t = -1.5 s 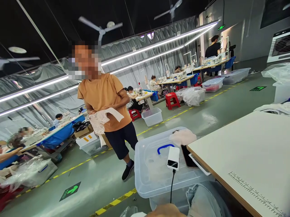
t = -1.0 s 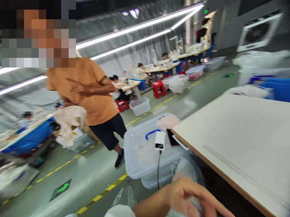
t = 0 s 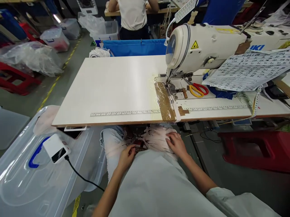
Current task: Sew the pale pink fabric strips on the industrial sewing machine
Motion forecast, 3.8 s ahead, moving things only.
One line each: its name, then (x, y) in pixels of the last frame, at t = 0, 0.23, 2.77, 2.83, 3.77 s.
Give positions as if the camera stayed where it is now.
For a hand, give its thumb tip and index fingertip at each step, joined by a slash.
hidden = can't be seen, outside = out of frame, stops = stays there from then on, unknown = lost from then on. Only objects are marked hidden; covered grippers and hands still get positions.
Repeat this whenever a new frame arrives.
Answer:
pale pink fabric strip: hidden hidden (165, 138) (163, 136) (163, 84)
left hand: (134, 149)/(136, 146) (151, 142)/(152, 135) (157, 139)/(151, 141) (159, 142)/(152, 141) (92, 93)/(97, 90)
right hand: (167, 138)/(166, 136) (168, 140)/(168, 138) (178, 140)/(172, 139) (175, 141)/(169, 139) (240, 92)/(230, 89)

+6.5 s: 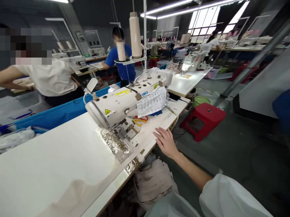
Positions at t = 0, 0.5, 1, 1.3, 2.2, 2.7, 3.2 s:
pale pink fabric strip: (120, 168) (128, 158) (124, 163) (124, 183) (154, 197) hidden hidden
right hand: (155, 139)/(152, 133) (157, 130)/(155, 125) (157, 133)/(154, 127) (160, 150)/(156, 150) (155, 188)/(156, 184) (153, 184)/(155, 185) (151, 183)/(152, 186)

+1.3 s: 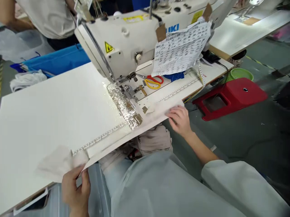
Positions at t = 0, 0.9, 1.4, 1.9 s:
pale pink fabric strip: (127, 136) (151, 150) hidden hidden
left hand: (85, 169)/(84, 167) (148, 151)/(150, 147) (149, 155)/(150, 156) (145, 150)/(147, 144)
right hand: (169, 118)/(165, 117) (154, 145)/(155, 142) (153, 142)/(154, 143) (151, 140)/(152, 143)

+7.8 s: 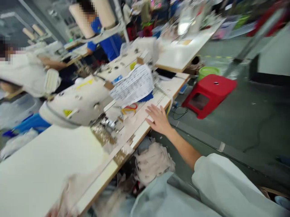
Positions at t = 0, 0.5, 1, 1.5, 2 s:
pale pink fabric strip: (113, 151) (112, 193) (144, 180) hidden hidden
right hand: (146, 120)/(145, 112) (143, 154)/(140, 156) (152, 164)/(150, 161) (152, 165)/(152, 165) (147, 171)/(147, 170)

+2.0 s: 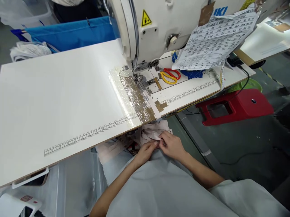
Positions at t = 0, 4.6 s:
pale pink fabric strip: (155, 137) (143, 110)
right hand: (162, 140)/(160, 140) (189, 99)/(188, 89)

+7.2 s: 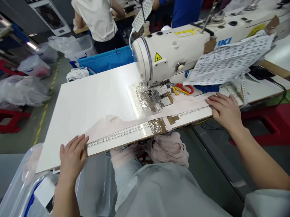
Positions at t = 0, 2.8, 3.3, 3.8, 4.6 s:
pale pink fabric strip: (150, 118) (163, 116) (155, 120) (137, 145) (168, 159)
right hand: (215, 103)/(209, 99) (202, 105)/(203, 99) (207, 105)/(210, 98) (185, 135)/(181, 133) (174, 165)/(173, 165)

